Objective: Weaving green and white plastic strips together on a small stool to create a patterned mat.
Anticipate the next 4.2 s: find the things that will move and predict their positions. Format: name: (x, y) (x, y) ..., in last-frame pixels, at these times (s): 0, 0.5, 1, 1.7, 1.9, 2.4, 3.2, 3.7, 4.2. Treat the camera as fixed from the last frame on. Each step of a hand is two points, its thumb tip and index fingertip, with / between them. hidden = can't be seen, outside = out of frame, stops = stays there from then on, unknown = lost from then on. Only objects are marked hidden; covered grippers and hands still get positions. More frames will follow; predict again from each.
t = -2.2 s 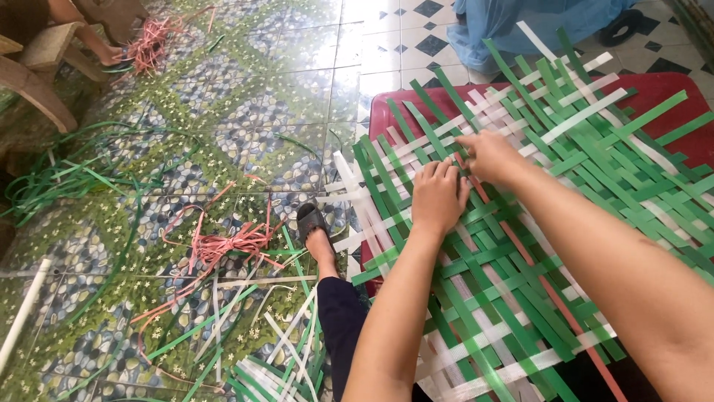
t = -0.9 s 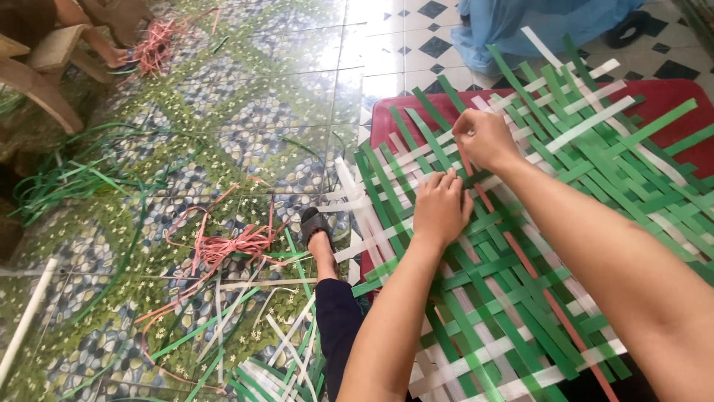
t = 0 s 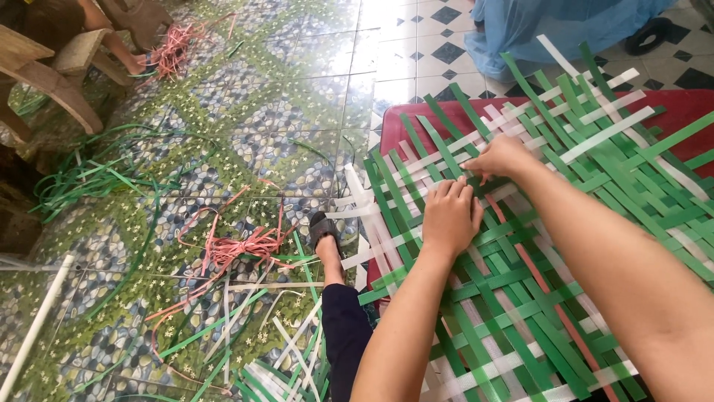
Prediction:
right hand: (464, 169)/(477, 177) (467, 179)/(476, 180) (465, 171)/(472, 176) (469, 182)/(476, 186) (467, 177)/(470, 182) (470, 180)/(474, 176) (471, 183)/(497, 184) (483, 204)/(501, 184) (478, 201)/(505, 184)

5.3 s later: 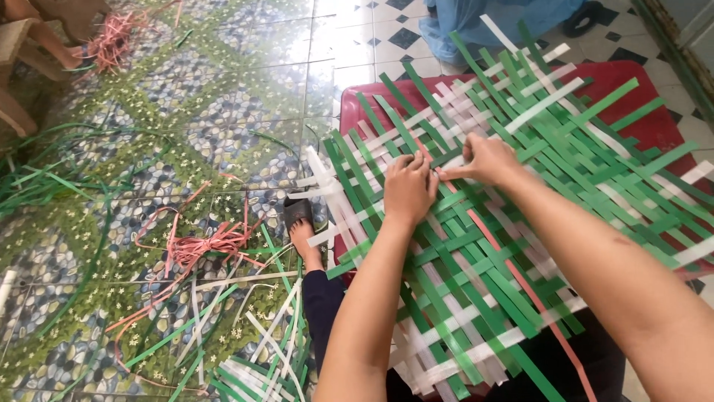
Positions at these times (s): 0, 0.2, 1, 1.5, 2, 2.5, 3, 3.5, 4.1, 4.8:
long pink plastic strip: (492, 240) (492, 240) (490, 236) (489, 237) (490, 237) (488, 236) (487, 236) (507, 256) stops
left hand: (430, 174)/(428, 159) (430, 175)/(429, 160) (430, 174)/(429, 161) (430, 174)/(429, 160) (429, 174)/(428, 161) (429, 173)/(428, 162) (429, 173)/(427, 161) (438, 189)/(428, 161) (461, 228)/(429, 190) (459, 219)/(440, 188)
right hand: (440, 179)/(465, 162) (446, 191)/(466, 166) (442, 181)/(467, 166) (438, 173)/(464, 166) (443, 182)/(467, 166) (443, 181)/(468, 166) (440, 181)/(467, 165) (449, 202)/(456, 185) (475, 227)/(478, 200) (634, 380)/(624, 379)

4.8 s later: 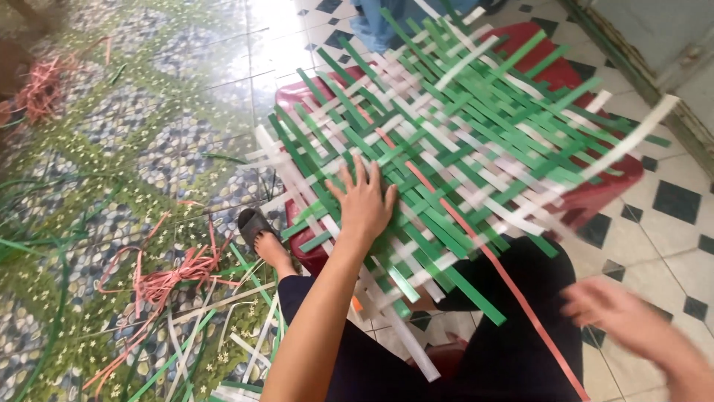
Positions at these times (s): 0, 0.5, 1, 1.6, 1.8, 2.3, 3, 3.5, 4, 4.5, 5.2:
long pink plastic strip: (457, 217) (471, 241) stops
left hand: (396, 184)/(375, 161) (466, 262)/(477, 241) (454, 218)/(421, 174) (452, 222)/(422, 179) (453, 221)/(423, 183) (455, 222)/(423, 181) (453, 221)/(425, 179) (452, 220)/(425, 176) (448, 214)/(423, 174) (462, 221)/(418, 175) (450, 210)/(418, 172)
right hand: (570, 292)/(565, 295) (572, 330)/(532, 292) (526, 332)/(523, 321) (504, 288)/(505, 318) (502, 289)/(488, 295) (508, 281)/(502, 294) (500, 277)/(490, 289) (499, 277)/(490, 287) (493, 271)/(483, 282) (502, 278)/(493, 287) (499, 276)/(491, 289)

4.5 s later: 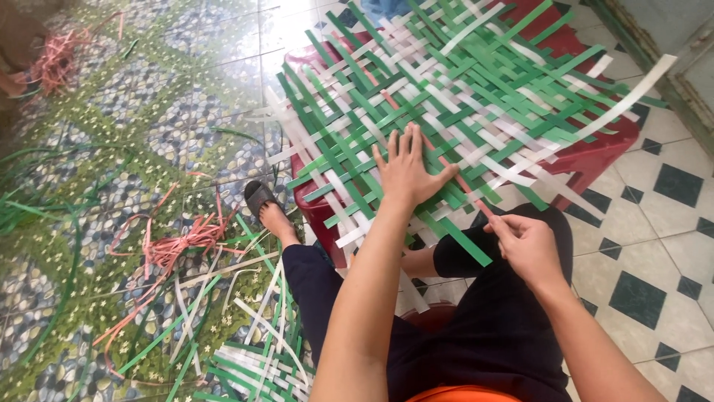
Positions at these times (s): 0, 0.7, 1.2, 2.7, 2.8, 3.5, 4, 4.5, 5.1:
right hand: (494, 220)/(485, 230) (490, 217)/(483, 231) (494, 214)/(485, 229) (503, 221)/(493, 231) (504, 224)/(495, 235) (511, 236)/(500, 244) (521, 222)/(506, 234) (510, 235)/(501, 233) (500, 233)/(493, 227)

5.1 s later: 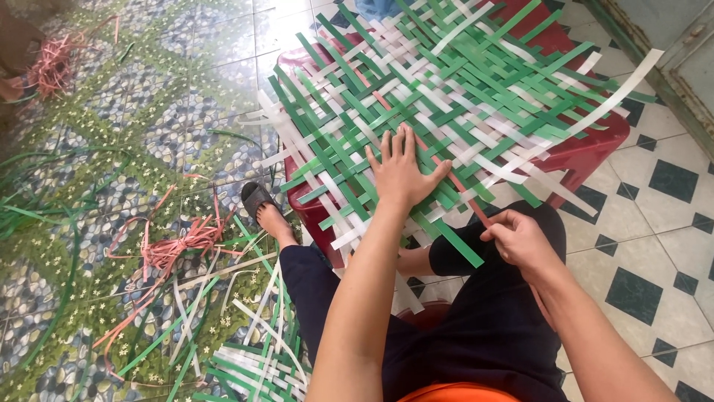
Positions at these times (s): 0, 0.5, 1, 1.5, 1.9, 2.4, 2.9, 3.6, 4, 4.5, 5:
left hand: (450, 163)/(410, 128) (451, 164)/(411, 129) (437, 153)/(409, 126) (438, 155)/(410, 128) (442, 156)/(412, 129) (447, 163)/(411, 130) (447, 163)/(411, 130) (447, 161)/(411, 127) (443, 151)/(413, 129) (289, 206)/(275, 184) (343, 301)/(325, 291)
right hand: (491, 231)/(485, 226) (495, 247)/(487, 253) (636, 262)/(608, 264) (537, 268)/(529, 263) (502, 250)/(495, 267) (492, 225)/(481, 243) (487, 223)/(473, 231) (481, 220)/(473, 232) (486, 228)/(476, 242) (654, 260)/(642, 263) (616, 354)/(610, 334)

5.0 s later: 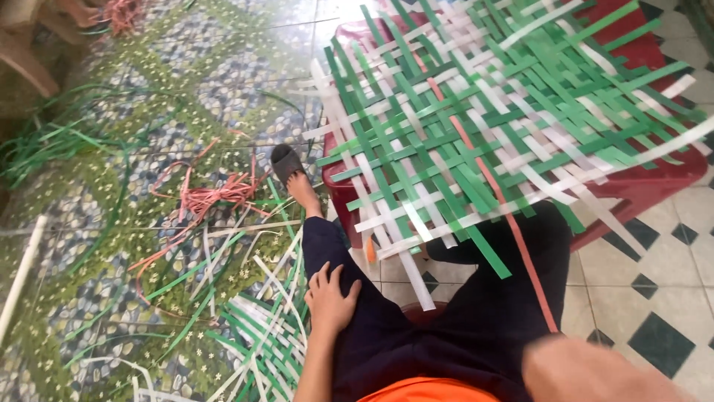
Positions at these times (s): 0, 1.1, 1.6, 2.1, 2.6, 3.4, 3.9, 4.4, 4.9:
long pink plastic strip: (486, 174) (486, 174) (486, 174) (494, 182) (481, 155) (488, 132) (491, 126) (498, 134) (495, 136)
green and white woven mat: (491, 117) (485, 119) (487, 136) (492, 150) (479, 142) (469, 131) (476, 130) (483, 137) (484, 140)
left hand: (357, 281)/(341, 268) (366, 265)/(352, 254) (265, 128)/(271, 127) (394, 15)/(382, 21) (396, 41)/(377, 47) (378, 3)/outside outside (460, 40)/(462, 42) (471, 72)/(474, 78)
right hand: (629, 401)/(628, 380) (449, 155)/(483, 120) (678, 231)/(646, 261) unknown

